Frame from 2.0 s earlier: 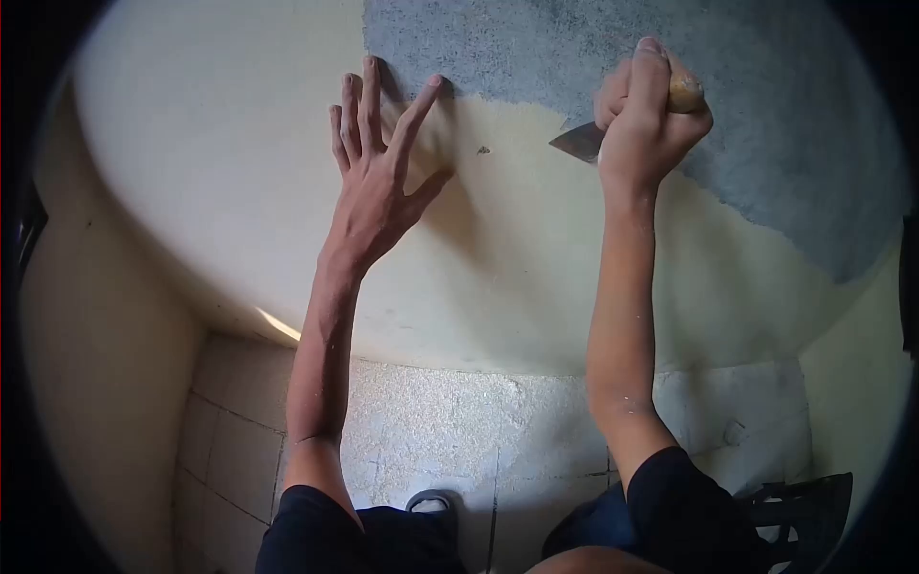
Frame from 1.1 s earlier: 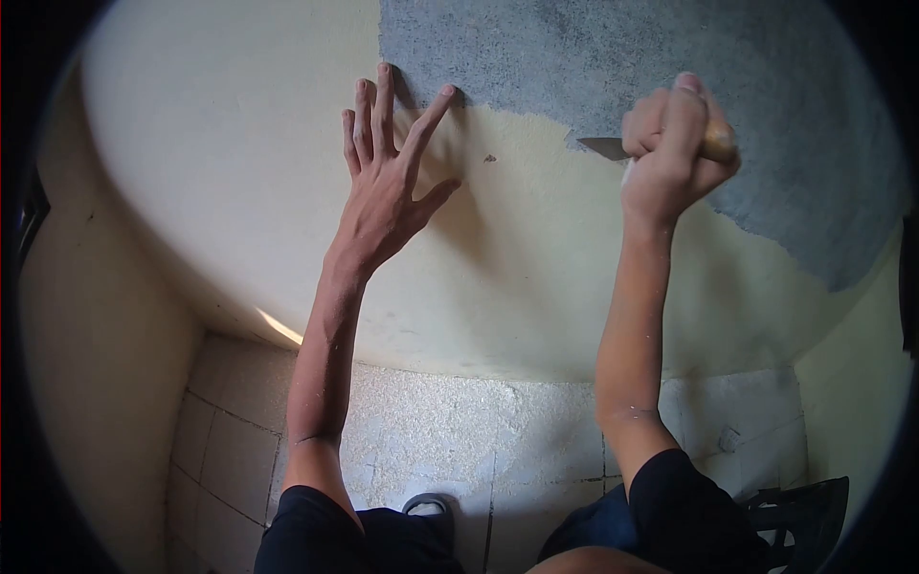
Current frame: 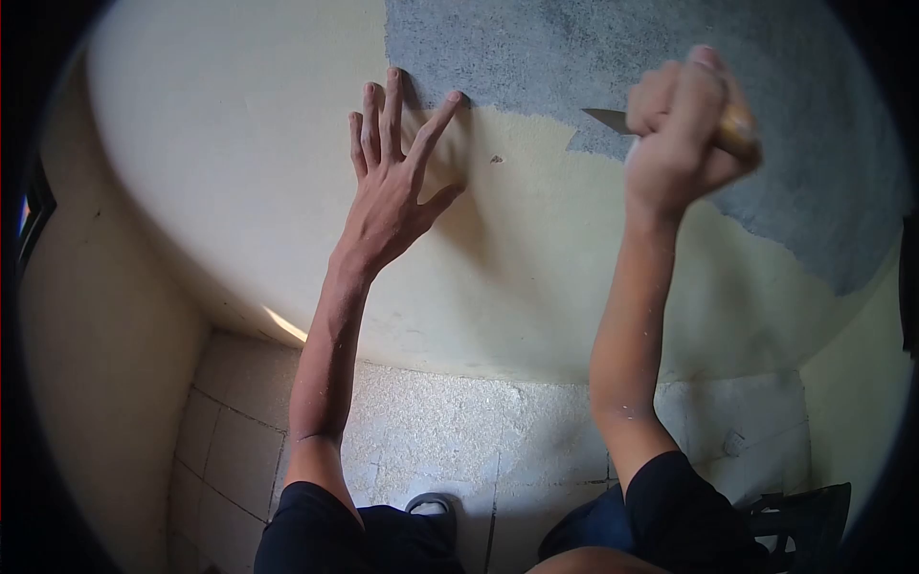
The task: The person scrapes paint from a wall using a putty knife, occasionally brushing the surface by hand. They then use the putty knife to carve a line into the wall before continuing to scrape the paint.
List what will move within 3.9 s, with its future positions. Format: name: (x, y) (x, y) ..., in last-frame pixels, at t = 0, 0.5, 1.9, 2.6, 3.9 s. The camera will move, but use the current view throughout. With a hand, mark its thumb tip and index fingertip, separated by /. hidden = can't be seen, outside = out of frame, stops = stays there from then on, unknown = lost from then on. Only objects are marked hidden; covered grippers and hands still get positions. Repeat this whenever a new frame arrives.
putty knife with wooden handle: (661, 129) (648, 133) (729, 152) (586, 141) (646, 144)
right hand: (695, 54)/(668, 121) (681, 73)/(670, 133) (807, 110)/(780, 182) (602, 69)/(601, 127) (673, 78)/(653, 147)

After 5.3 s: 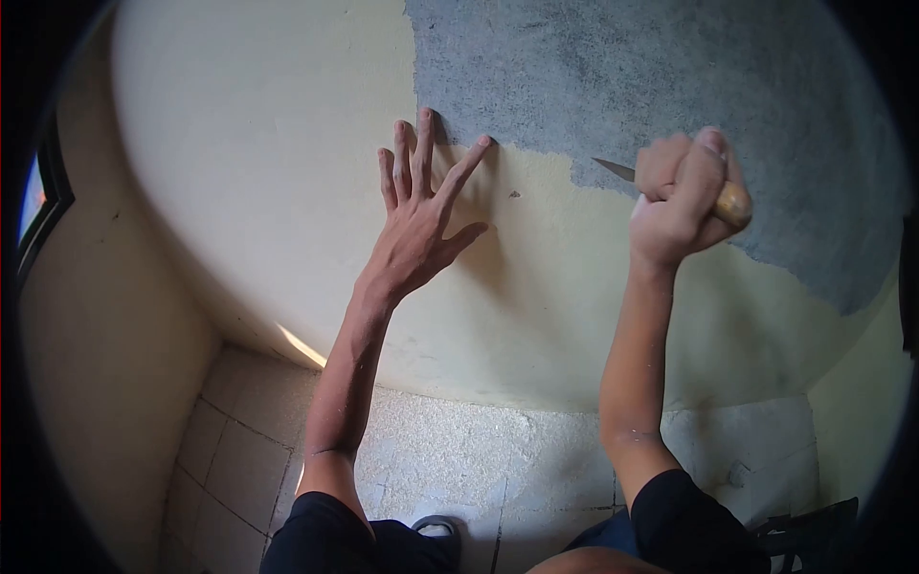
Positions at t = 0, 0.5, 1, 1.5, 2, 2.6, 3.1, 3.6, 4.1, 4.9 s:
putty knife with wooden handle: (663, 185) (660, 155) (585, 152) (592, 143) (653, 129) (598, 153) (623, 167) (668, 168) (629, 145) (606, 143)
right hand: (696, 132)/(676, 193) (698, 88)/(677, 161) (599, 79)/(607, 147) (599, 79)/(610, 142) (635, 72)/(641, 130) (606, 92)/(597, 148) (662, 114)/(656, 184) (747, 113)/(726, 196) (678, 90)/(667, 152) (618, 86)/(614, 141)

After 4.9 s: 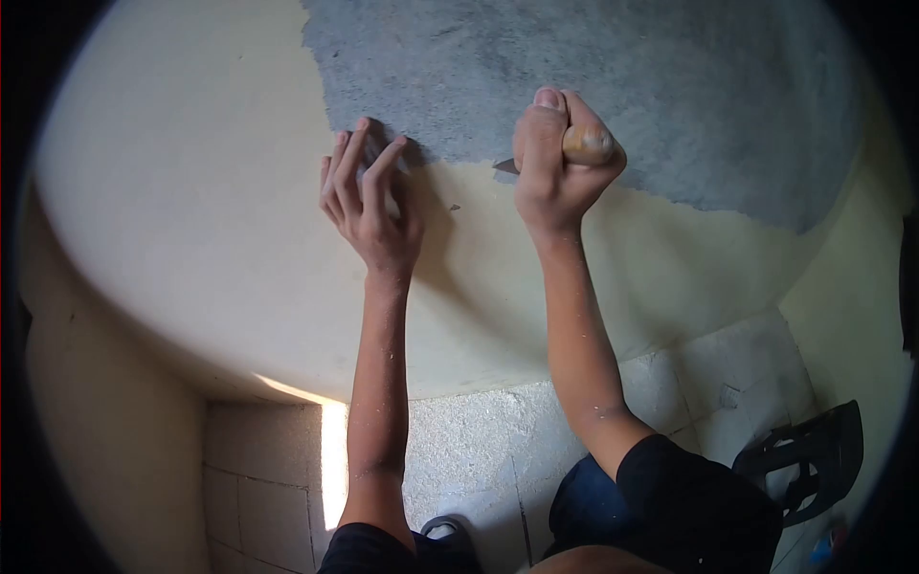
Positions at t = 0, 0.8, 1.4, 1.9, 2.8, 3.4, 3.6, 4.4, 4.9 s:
putty knife with wooden handle: (546, 158) (596, 190) (575, 175) (569, 170) (624, 186) (559, 183) (573, 192) (537, 177) (544, 172)
right hand: (552, 93)/(554, 153) (629, 164)/(568, 180) (658, 118)/(620, 180) (616, 105)/(611, 179) (736, 133)/(697, 222) (637, 124)/(623, 200) (644, 150)/(626, 219) (547, 117)/(555, 180) (591, 107)/(593, 177)

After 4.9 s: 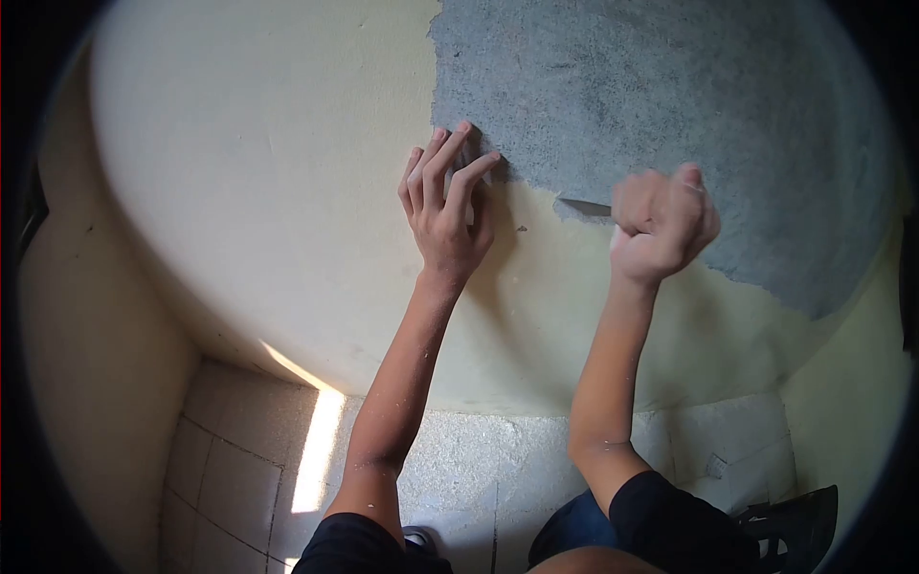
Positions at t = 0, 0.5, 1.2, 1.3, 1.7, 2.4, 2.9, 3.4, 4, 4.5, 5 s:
putty knife with wooden handle: (630, 214) (658, 232) (668, 236) (684, 226) (646, 194) (610, 193) (656, 201) (570, 210) (595, 206) (613, 226) (604, 190)
left hand: (467, 186)/(494, 160) (466, 187)/(493, 157) (468, 185)/(491, 158) (471, 187)/(494, 160) (468, 189)/(489, 157) (438, 215)/(437, 160) (437, 205)/(429, 160) (435, 209)/(422, 163) stops
right hand: (682, 170)/(667, 228) (738, 209)/(701, 265) (756, 217)/(719, 271) (767, 206)/(726, 263) (715, 134)/(684, 206) (664, 125)/(655, 201) (700, 141)/(681, 209) (617, 149)/(615, 207) (652, 160)/(653, 220) (639, 184)/(646, 237) (617, 121)/(616, 189)

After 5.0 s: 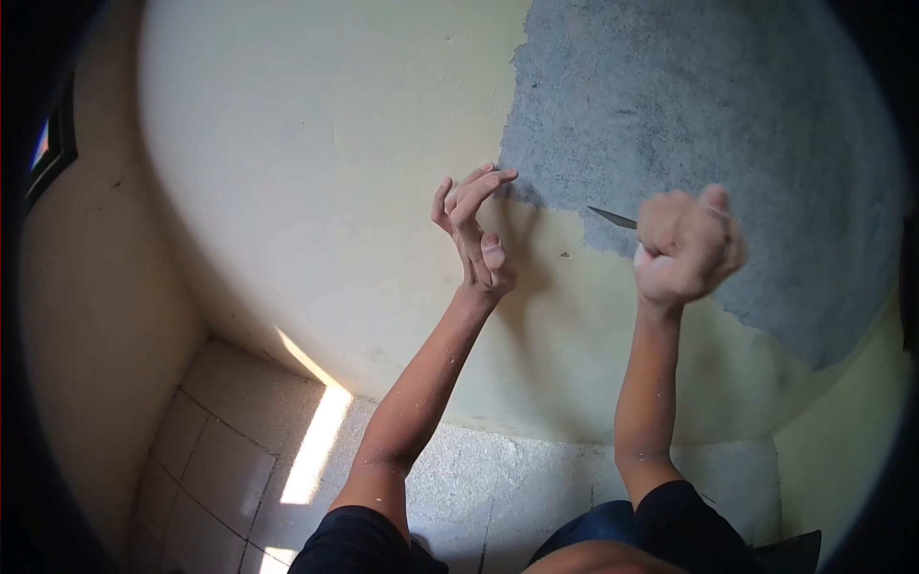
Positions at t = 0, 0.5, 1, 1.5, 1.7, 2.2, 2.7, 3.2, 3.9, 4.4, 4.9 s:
putty knife with wooden handle: (656, 231) (632, 206) (656, 240) (602, 229) (629, 227) (668, 241) (644, 240) (661, 251) (721, 283) (687, 185) (655, 194)
left hand: (495, 224)/(493, 175) (494, 256)/(478, 180) (272, 233)/(249, 145) (224, 280)/(208, 166) (234, 262)/(217, 158) (253, 218)/(239, 131) (270, 210)/(271, 124) (350, 155)/(362, 97) (640, 267)/(630, 248) (597, 133)/(587, 106) (589, 129)/(565, 110)
right hand: (675, 174)/(665, 231) (669, 156)/(656, 218) (676, 183)/(665, 243) (636, 165)/(621, 220) (688, 180)/(671, 238) (698, 188)/(678, 246) (668, 202)/(653, 244) (692, 197)/(684, 259) (822, 269)/(787, 301) (745, 206)/(731, 163) (665, 217)/(673, 184)

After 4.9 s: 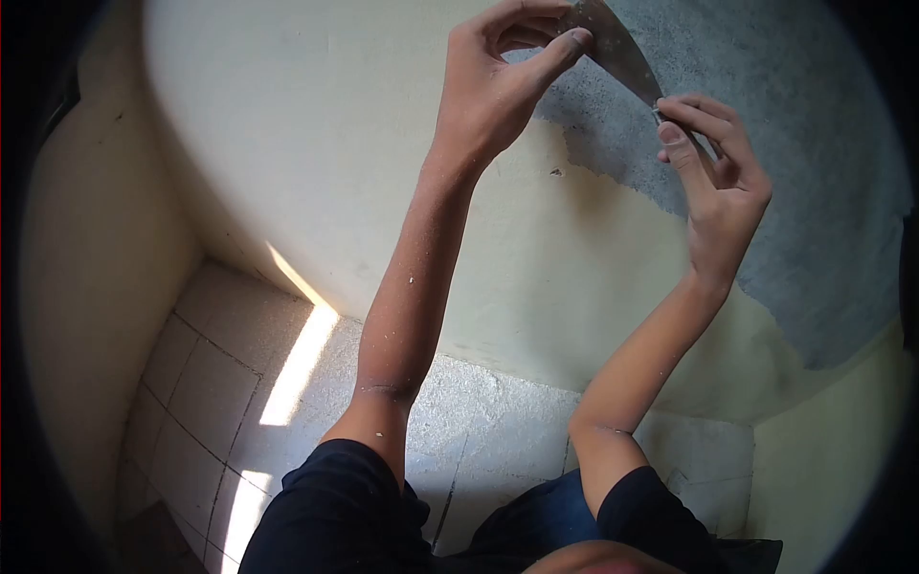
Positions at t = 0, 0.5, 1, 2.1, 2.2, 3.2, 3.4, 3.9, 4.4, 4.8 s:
putty knife with wooden handle: (653, 103) (644, 182) (630, 215) (621, 211) (616, 208) (606, 185) (603, 187) (624, 197) stops
left hand: (581, 27)/(562, 16) (603, 147)/(636, 169) (593, 163)/(644, 168) (584, 165)/(628, 173) (585, 159)/(624, 170) (564, 145)/(610, 149) (566, 146)/(609, 150) (581, 161)/(628, 162) (579, 157)/(625, 161) (575, 149)/(633, 155)
right hand: (663, 126)/(673, 93) (641, 194)/(636, 148) (627, 210)/(625, 166) (614, 210)/(607, 177) (609, 204)/(602, 169) (597, 180)/(591, 154) (597, 186)/(591, 155) (619, 201)/(610, 154) (612, 191)/(605, 149) (613, 186)/(607, 144)

